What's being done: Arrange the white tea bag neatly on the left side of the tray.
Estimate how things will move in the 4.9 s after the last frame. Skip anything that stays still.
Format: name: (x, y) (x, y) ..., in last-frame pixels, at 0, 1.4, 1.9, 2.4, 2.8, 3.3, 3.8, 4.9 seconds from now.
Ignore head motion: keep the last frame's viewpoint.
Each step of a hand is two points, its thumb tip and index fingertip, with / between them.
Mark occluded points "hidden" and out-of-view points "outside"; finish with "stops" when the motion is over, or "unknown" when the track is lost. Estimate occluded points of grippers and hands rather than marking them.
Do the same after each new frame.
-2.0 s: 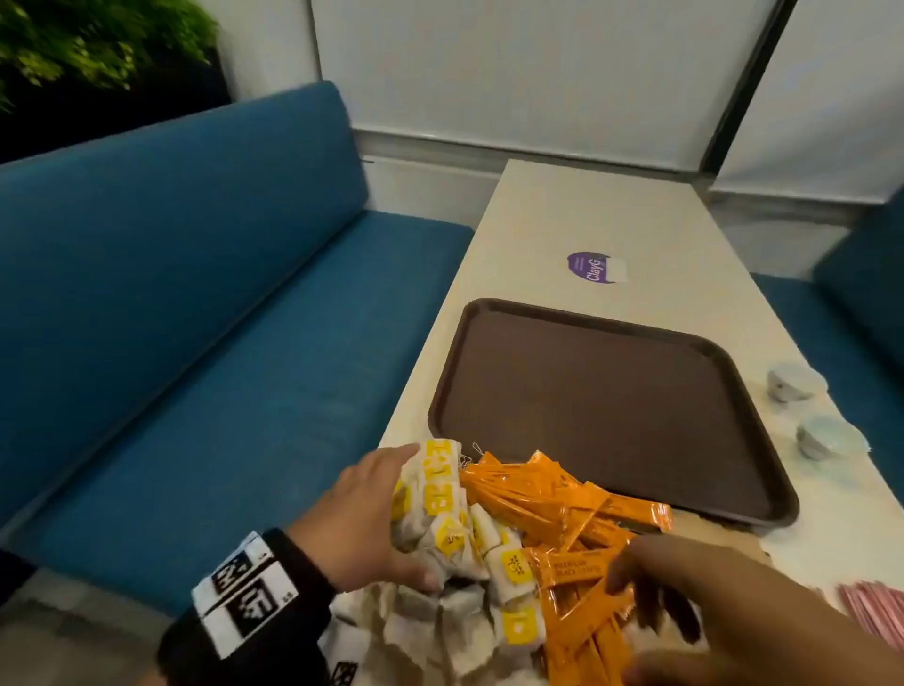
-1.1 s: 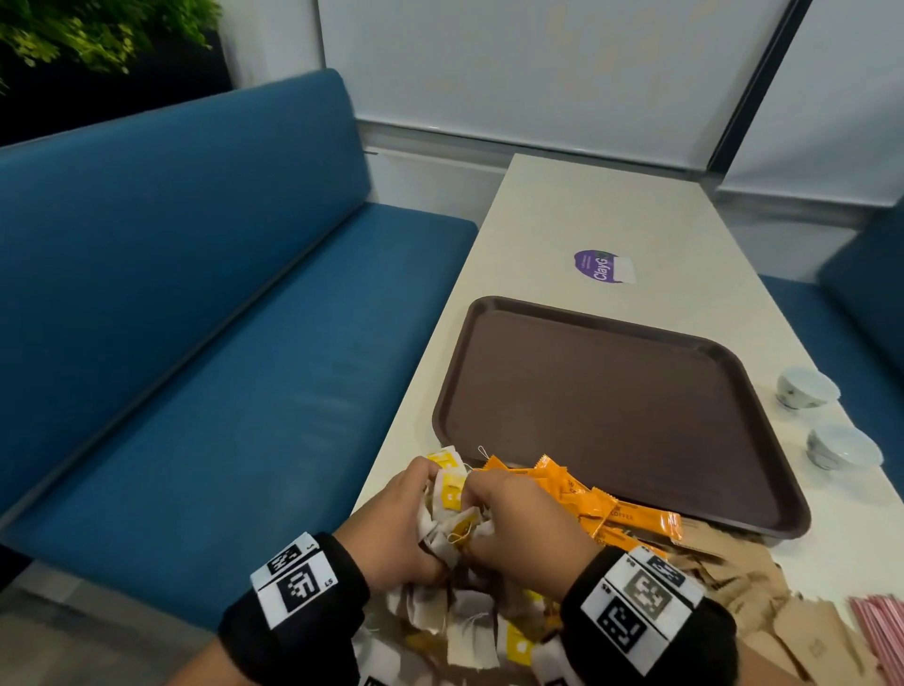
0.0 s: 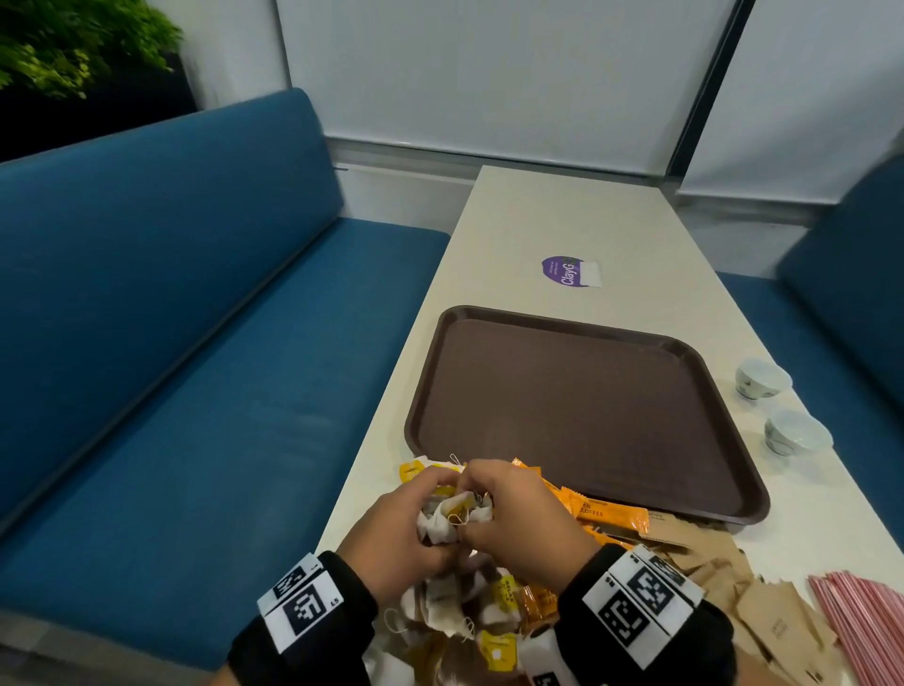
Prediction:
bunch of white tea bags: (452, 521) (494, 515) (487, 508) (465, 476) (445, 466) (412, 436) (410, 445) (491, 488)
white tea bag with yellow tag: hidden hidden hidden (514, 349) (514, 320) (468, 309) stops
left hand: (475, 554)/(477, 476) (516, 462)/(516, 450) (512, 462)/(515, 463) (484, 439)/(493, 438) (454, 464)/(466, 445) (411, 477)/(426, 439) (404, 467)/(426, 450) (516, 467)/(513, 454)
right hand: (457, 518)/(453, 500) (524, 431)/(518, 435) (508, 428)/(509, 426) (514, 327)/(520, 321) (514, 325)/(514, 320) (480, 310)/(476, 299) (471, 305)/(479, 284) (484, 363)/(496, 359)

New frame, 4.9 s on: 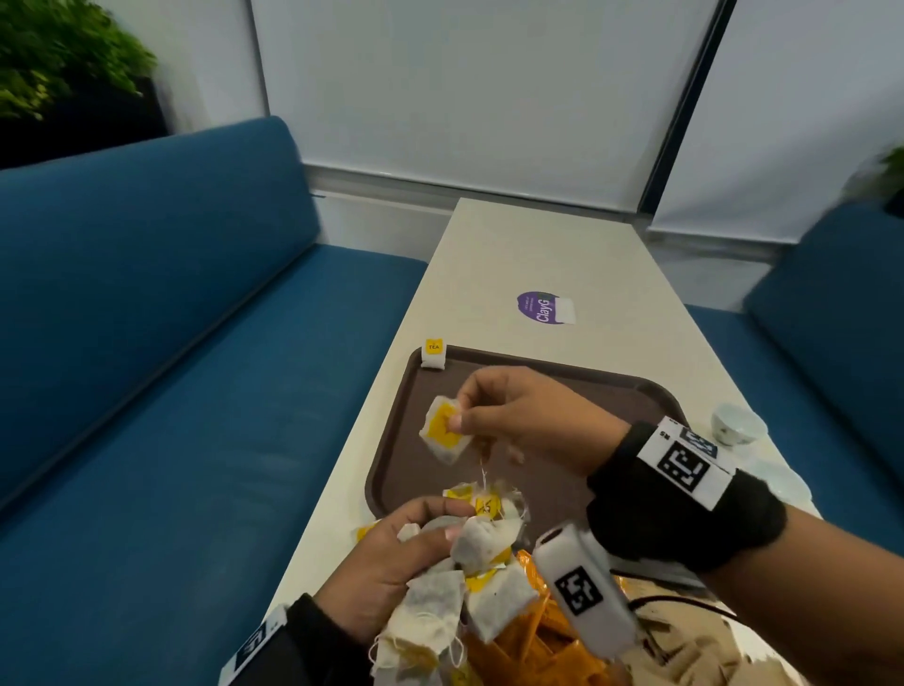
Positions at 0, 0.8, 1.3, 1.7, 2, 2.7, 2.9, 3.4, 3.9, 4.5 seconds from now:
bunch of white tea bags: (452, 573) (409, 522) (404, 521) (408, 544) (437, 579) (453, 608) (451, 608) (436, 588) (427, 597) (430, 588)
white tea bag with yellow tag: (445, 429) (434, 358) stops
white tea bag with yellow tag: hidden hidden hidden hidden hidden (483, 535) (482, 530) (484, 478) (434, 526) (422, 503)
left hand: (479, 550)/(478, 526) (413, 506)/(411, 496) (412, 500)/(409, 493) (418, 512)/(426, 496) (457, 529)/(459, 513) (467, 542)/(477, 521) (466, 542)/(472, 517) (443, 525)/(454, 506) (468, 532)/(460, 509) (458, 529)/(451, 516)
right hand: (447, 423)/(460, 421) (441, 354)/(440, 345) (448, 351)/(445, 333) (440, 405)/(449, 407) (477, 491)/(487, 480) (497, 523)/(498, 516) (488, 493)/(489, 505) (497, 462)/(493, 453) (429, 558)/(436, 542) (431, 490)/(419, 478)

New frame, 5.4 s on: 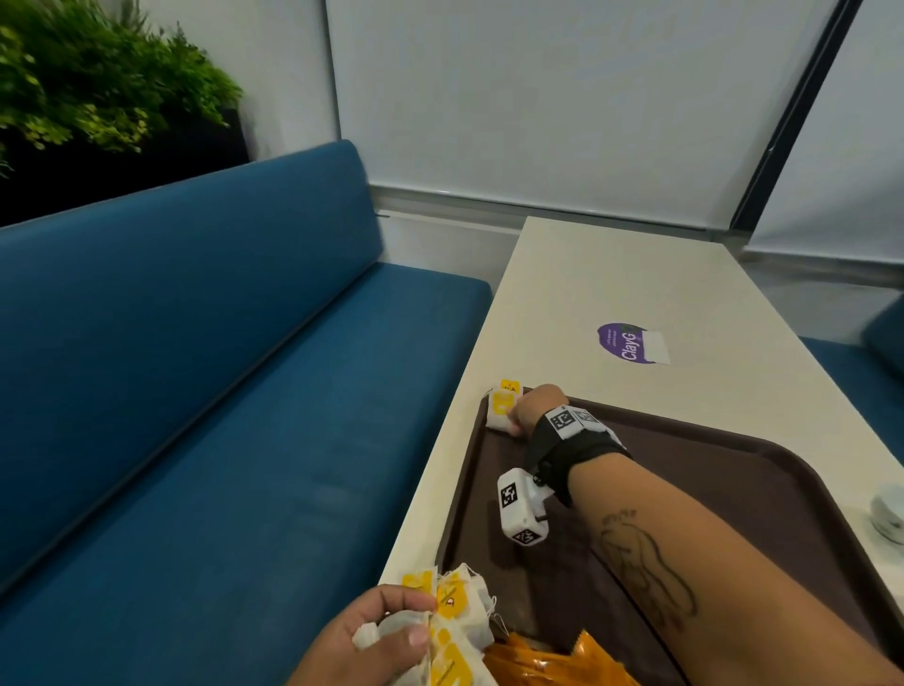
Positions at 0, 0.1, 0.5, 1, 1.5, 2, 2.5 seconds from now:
bunch of white tea bags: (445, 629) (448, 631) (463, 685) outside outside outside (497, 667)
white tea bag with yellow tag: hidden hidden hidden (611, 672) (614, 625) (590, 530) (557, 517)
left hand: (427, 627)/(436, 613) (439, 612)/(437, 608) outside/(476, 634) outside outside/(585, 679) outside/(528, 601) (513, 628)/(518, 575)
right hand: (508, 397)/(515, 400) (504, 397)/(514, 398) (517, 424)/(519, 422) (595, 674)/(622, 663) (613, 592)/(630, 607) (594, 500)/(591, 515) (555, 488)/(557, 495)

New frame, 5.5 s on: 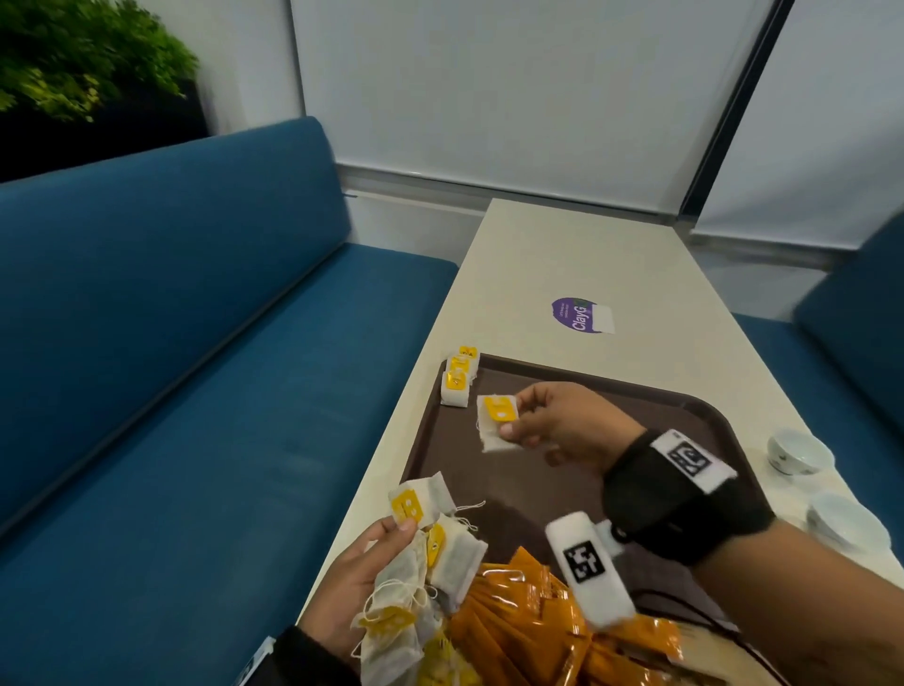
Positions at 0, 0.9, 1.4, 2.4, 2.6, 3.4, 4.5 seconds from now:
bunch of white tea bags: (417, 573) (370, 560) (378, 568) (439, 600) (410, 579) (392, 575) (433, 656)
white tea bag with yellow tag: (497, 420) (456, 390) (450, 385) (450, 385) hidden hidden hidden
white tea bag with yellow tag: (420, 501) (368, 504) (379, 503) (481, 404) (458, 393) (448, 396) (448, 396)
left hand: (416, 523)/(426, 528) (367, 520)/(376, 524) (377, 521)/(392, 520) (438, 540)/(454, 543) (407, 528)/(424, 533) (396, 514)/(411, 513) (442, 557)/(460, 556)
right hand: (502, 438)/(506, 420) (461, 394)/(470, 392) (457, 378)/(464, 374) (492, 415)/(498, 408) (468, 402)/(465, 396) (461, 398)/(469, 398) (519, 612)/(502, 565)

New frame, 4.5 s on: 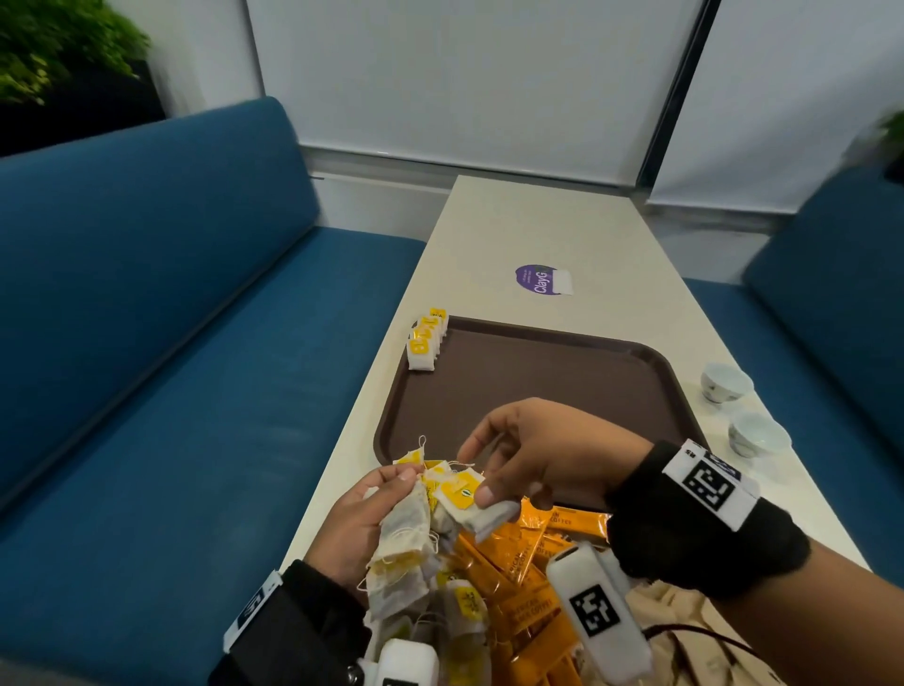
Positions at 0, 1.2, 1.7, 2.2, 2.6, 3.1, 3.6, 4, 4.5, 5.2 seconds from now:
bunch of white tea bags: (410, 545) (370, 485) (365, 491) (364, 491) (365, 489) (362, 489) (365, 491) (361, 492) (362, 496) (430, 528)
white tea bag with yellow tag: (472, 501) (426, 359) (420, 356) (420, 358) (417, 361) (418, 363) (417, 356) stops
left hand: (414, 469)/(430, 467) (376, 446)/(378, 451) (361, 454)/(372, 457) (359, 455)/(370, 459) (358, 450)/(371, 455) (355, 454)/(367, 459) (357, 452)/(370, 454) (355, 453)/(370, 457) (359, 456)/(374, 458) (435, 473)/(448, 472)
right hand: (476, 494)/(463, 464) (411, 370)/(434, 357) (434, 350)/(448, 333) (426, 369)/(429, 345) (419, 365)/(424, 337) (421, 335)/(445, 314) (425, 391)/(410, 378) (413, 384)/(406, 369) (433, 374)/(430, 360) (445, 455)/(456, 468)

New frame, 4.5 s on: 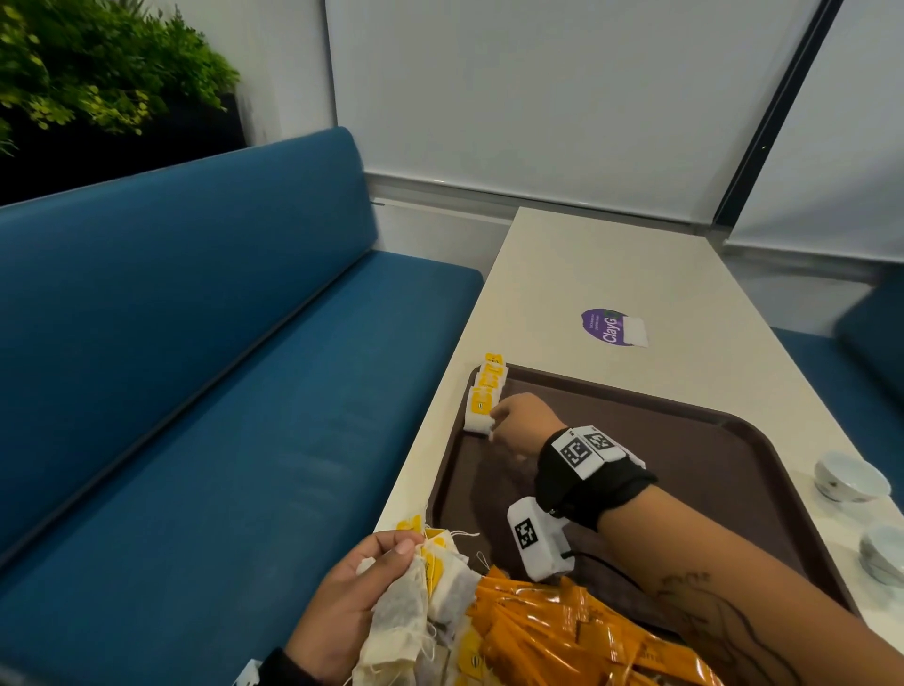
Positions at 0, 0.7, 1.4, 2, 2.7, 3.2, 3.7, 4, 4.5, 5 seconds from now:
bunch of white tea bags: (414, 597) (499, 670) (494, 654) (467, 618) (453, 607) (443, 599) outside (471, 638) (426, 604) (432, 609)
white tea bag with yellow tag: hidden hidden hidden (512, 524) (480, 426) (479, 427) (479, 427) (479, 427) hidden hidden
white tea bag with yellow tag: hidden hidden hidden hidden hidden hidden (486, 624) (515, 438) (475, 432) (473, 436)
left hand: (413, 544)/(430, 549) (508, 595)/(523, 592) (499, 575)/(517, 581) (472, 545)/(489, 546) unknown
right hand: (494, 437)/(490, 417) (519, 569)/(536, 592) (548, 538)/(533, 548) (511, 499)/(519, 505) (476, 416)/(490, 416) (474, 479)/(468, 451) (485, 635)/(482, 616) (511, 430)/(515, 433) (480, 435)/(483, 426) (470, 434)/(492, 428)

